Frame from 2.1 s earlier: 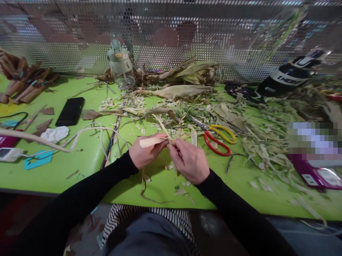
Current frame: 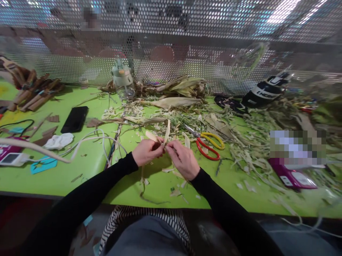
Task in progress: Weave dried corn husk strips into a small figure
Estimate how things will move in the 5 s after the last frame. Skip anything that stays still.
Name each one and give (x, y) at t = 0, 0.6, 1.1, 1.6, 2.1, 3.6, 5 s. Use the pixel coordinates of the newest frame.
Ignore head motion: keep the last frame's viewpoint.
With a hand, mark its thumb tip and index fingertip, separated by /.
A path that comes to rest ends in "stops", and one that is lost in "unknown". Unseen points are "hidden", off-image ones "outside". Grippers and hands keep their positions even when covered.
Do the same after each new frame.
woven corn husk strips: (164, 144) (162, 141) (164, 147) (160, 142) (163, 141) (161, 145) (164, 151)
left hand: (167, 146)/(164, 149) (161, 143)/(166, 142) (170, 149)/(167, 151) (162, 137)/(164, 139) (164, 143)/(164, 142) (164, 148)/(161, 154) (166, 153)/(164, 167)
right hand: (168, 147)/(168, 152) (172, 135)/(169, 137) (165, 139)/(167, 143) (165, 151)/(158, 148) (166, 143)/(165, 144) (168, 145)/(163, 140) (163, 150)/(158, 142)

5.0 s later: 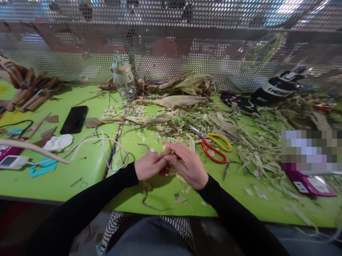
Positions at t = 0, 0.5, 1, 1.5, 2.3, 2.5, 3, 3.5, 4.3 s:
left hand: (169, 157)/(167, 172) (169, 158)/(168, 168) (174, 156)/(168, 168) (168, 153)/(168, 164) (173, 162)/(173, 162) (171, 159)/(172, 160) (171, 159)/(173, 159) (173, 159)/(174, 159) (170, 158)/(174, 156)
right hand: (166, 155)/(160, 145) (171, 150)/(164, 147) (174, 156)/(167, 154) (175, 158)/(170, 160) (174, 157)/(170, 159) (174, 155)/(171, 158) (173, 156)/(171, 158) (172, 155)/(170, 158) (172, 154)/(172, 152)

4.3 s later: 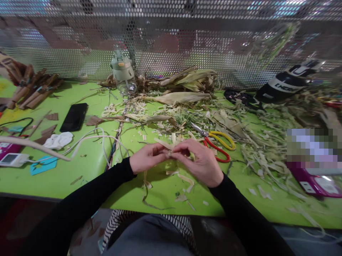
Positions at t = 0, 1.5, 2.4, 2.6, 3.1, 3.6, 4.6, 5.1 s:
woven corn husk strips: (169, 152) (172, 153) (169, 149) (167, 149) (172, 153) (166, 158) (171, 151) (176, 158)
left hand: (171, 156)/(175, 154) (177, 159)/(178, 159) (174, 152)/(172, 158) (172, 151)/(169, 152) (174, 156)/(174, 163) (173, 165)/(170, 172) (173, 147)/(177, 151) (176, 153)/(179, 163)
right hand: (173, 152)/(173, 151) (176, 155)/(174, 156) (174, 147)/(177, 143) (174, 153)/(182, 164) (173, 149)/(175, 158) (164, 156)/(164, 154) (181, 140)/(181, 146) (179, 141)/(179, 149)

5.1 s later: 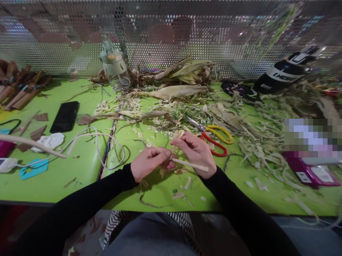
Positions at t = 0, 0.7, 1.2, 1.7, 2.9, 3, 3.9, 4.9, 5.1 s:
woven corn husk strips: (173, 155) (165, 139) (165, 142) (166, 144) (169, 142) (173, 141) (167, 147) (161, 141) (157, 136)
left hand: (173, 150)/(176, 159) (162, 146)/(167, 135) (164, 145)/(168, 145) (165, 143)/(167, 143) (163, 146)/(171, 136) (160, 143)/(172, 139) (166, 146)/(173, 146) (164, 143)/(163, 139) (161, 139)/(160, 133)
right hand: (176, 137)/(175, 146) (164, 147)/(167, 147) (166, 147)/(170, 156) (162, 153)/(169, 162) (177, 137)/(175, 139) (179, 136)/(177, 139) (168, 145)/(168, 148) (161, 157)/(169, 167) (162, 152)/(162, 155)

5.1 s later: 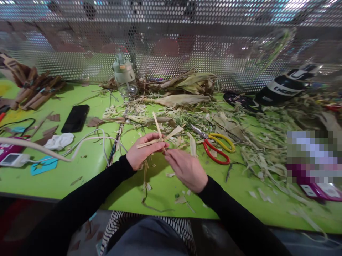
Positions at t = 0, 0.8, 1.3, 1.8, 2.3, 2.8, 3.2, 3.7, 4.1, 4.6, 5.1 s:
woven corn husk strips: (162, 141) (167, 149) (164, 146) (167, 147) (166, 151) (168, 154) (165, 155) (168, 157) (169, 159) (171, 158) (173, 157)
left hand: (166, 143)/(164, 138) (172, 155)/(168, 149) (165, 150)/(164, 146) (174, 154)/(170, 150) (170, 155)/(167, 152) (173, 161)/(173, 160) (175, 159)/(172, 161) (173, 153)/(172, 163) (174, 154)/(172, 164) (174, 156)/(174, 163) (177, 164)/(178, 164)
right hand: (166, 156)/(165, 159) (172, 148)/(174, 155) (167, 156)/(165, 156) (171, 150)/(174, 142) (169, 157)/(172, 158) (170, 152)/(169, 145) (171, 156)/(162, 150) (174, 158)/(169, 157) (176, 163)/(170, 162) (178, 160)/(173, 160) (181, 161)/(176, 163)

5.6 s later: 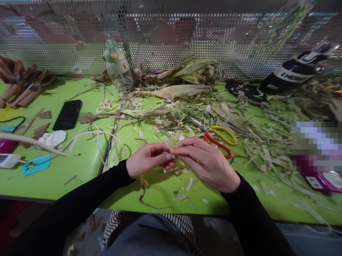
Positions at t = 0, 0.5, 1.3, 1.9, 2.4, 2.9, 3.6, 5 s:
woven corn husk strips: (172, 151) (171, 147) (171, 147) (169, 148) (168, 150) (171, 158) (165, 140) (167, 150)
left hand: (176, 156)/(174, 156) (171, 150)/(172, 149) (173, 155)/(172, 146) (174, 158)/(172, 150) (173, 156)/(170, 153) (180, 161)/(173, 167) (166, 140)/(171, 138) (169, 154)/(168, 159)
right hand: (181, 153)/(172, 153) (178, 149)/(174, 148) (177, 142)/(179, 150) (172, 145)/(171, 140) (172, 148)/(169, 140) (172, 145)/(172, 147) (167, 148)/(172, 153) (169, 148)/(169, 140)

